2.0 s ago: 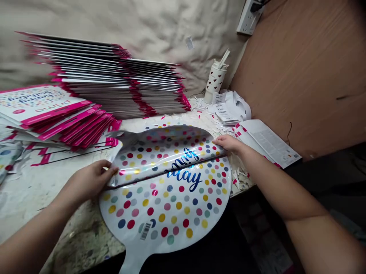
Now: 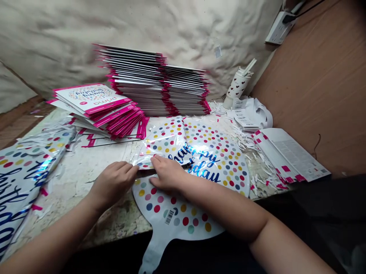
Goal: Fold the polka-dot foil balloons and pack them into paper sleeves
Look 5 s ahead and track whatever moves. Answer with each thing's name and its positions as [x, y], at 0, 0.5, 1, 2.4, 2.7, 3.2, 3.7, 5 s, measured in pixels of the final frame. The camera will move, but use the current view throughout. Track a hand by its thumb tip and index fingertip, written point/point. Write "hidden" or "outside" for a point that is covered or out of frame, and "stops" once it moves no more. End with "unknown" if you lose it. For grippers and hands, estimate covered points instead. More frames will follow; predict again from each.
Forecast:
polka-dot foil birthday balloon: [166, 146] [219, 91] [181, 164] [175, 180] [177, 187] [169, 182] [168, 182] [170, 178]
left hand: [135, 173]/[137, 172] [156, 184]/[150, 163] [180, 193]/[177, 185] [196, 198]/[197, 198] [199, 172]/[202, 159] [192, 176]/[193, 159] [180, 188]/[179, 166] [178, 202]/[177, 184]
right hand: [150, 178]/[151, 164] [231, 101]/[224, 100] [190, 194]/[183, 182] [206, 187]/[196, 188] [210, 186]/[201, 184] [206, 169]/[212, 178] [193, 155]/[197, 163] [196, 184]/[193, 185]

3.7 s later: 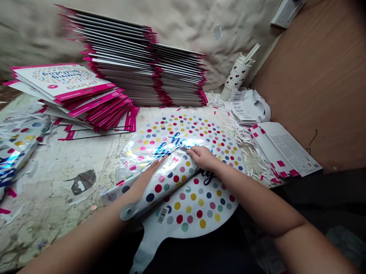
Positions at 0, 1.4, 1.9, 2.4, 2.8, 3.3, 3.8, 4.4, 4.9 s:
polka-dot foil birthday balloon: [160, 179] [161, 175] [208, 214] [128, 186] [110, 164] [122, 165] [126, 158] [143, 176] [188, 193]
left hand: [172, 186]/[172, 162] [170, 200]/[169, 181] [187, 216]/[202, 201] unknown
right hand: [187, 150]/[191, 158] [190, 182]/[187, 182] [191, 163]/[195, 166] [203, 141]/[197, 139] [190, 149]/[189, 143] [196, 144]/[193, 149] [186, 164]/[193, 163] [196, 167]/[188, 166] [200, 186]/[191, 181]

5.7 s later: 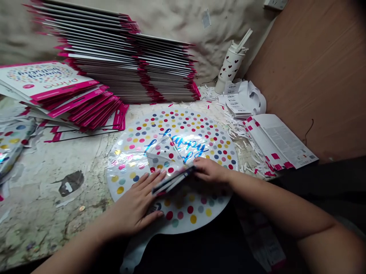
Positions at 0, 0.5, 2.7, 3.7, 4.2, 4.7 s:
polka-dot foil birthday balloon: [170, 169] [165, 160] [163, 193] [205, 153] [194, 157] [193, 157]
white and pink paper sleeve: [285, 140] [285, 140] [285, 140] [154, 177] [158, 207] [163, 202]
left hand: [160, 212]/[168, 188] [153, 197]/[164, 184] [156, 184]/[164, 170] [168, 183]/[161, 168] [176, 167]/[179, 167] [175, 169]/[178, 167]
right hand: [190, 174]/[185, 176] [176, 149]/[179, 155] [191, 185]/[175, 151] [212, 149]/[210, 147] [203, 154]/[204, 155] [189, 153]/[195, 151]

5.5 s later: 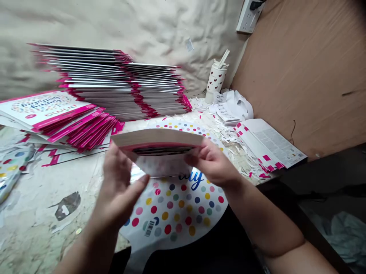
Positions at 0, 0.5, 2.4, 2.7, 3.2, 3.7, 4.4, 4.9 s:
white and pink paper sleeve: [160, 158] [157, 164] [162, 177] [161, 175] [152, 171] [140, 175] [155, 169] [157, 177]
right hand: [183, 162]/[176, 147] [182, 157]/[178, 141] [185, 194]/[177, 192] [184, 205]/[178, 199] [177, 194]/[166, 183] [160, 202]/[155, 194] [155, 192]/[159, 196] [186, 171]/[178, 159]

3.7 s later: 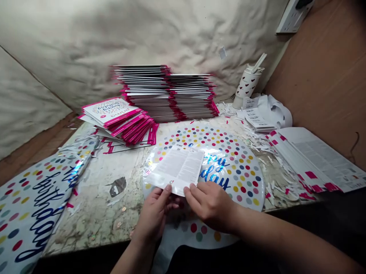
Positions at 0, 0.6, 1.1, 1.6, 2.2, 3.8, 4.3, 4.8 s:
white and pink paper sleeve: [177, 169] [190, 166] [208, 172] [83, 110] [110, 108] stops
polka-dot foil birthday balloon: [207, 167] [207, 167] [207, 167] [207, 167] [207, 167] [197, 172] [197, 156] [192, 153]
left hand: [175, 187]/[175, 188] [182, 191]/[185, 192] [181, 187]/[187, 170] [71, 120]/[86, 114] [205, 242]/[210, 227] [163, 211]/[180, 203] [155, 164]/[153, 168] [187, 187]/[186, 169]
right hand: [192, 198]/[186, 190] [188, 187]/[191, 191] [225, 171]/[216, 159] [216, 156]/[213, 151] [220, 177]/[216, 173] [249, 207]/[234, 185] [247, 155]/[248, 162] [202, 152]/[204, 140]

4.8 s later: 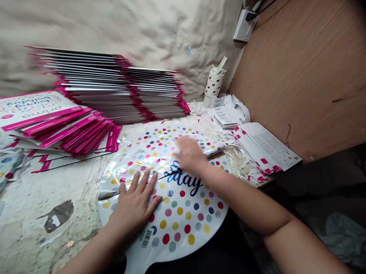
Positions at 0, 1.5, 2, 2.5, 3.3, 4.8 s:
polka-dot foil birthday balloon: [160, 158] [140, 160] [149, 123] [155, 187] [158, 194] [149, 188]
left hand: [158, 196]/[156, 176] [103, 204]/[116, 192] [129, 212]/[122, 184] unknown
right hand: [173, 156]/[175, 142] [131, 200]/[123, 186] [152, 136]/[153, 137] [183, 205]/[172, 207] [197, 198]/[189, 196] [172, 178]/[173, 161]

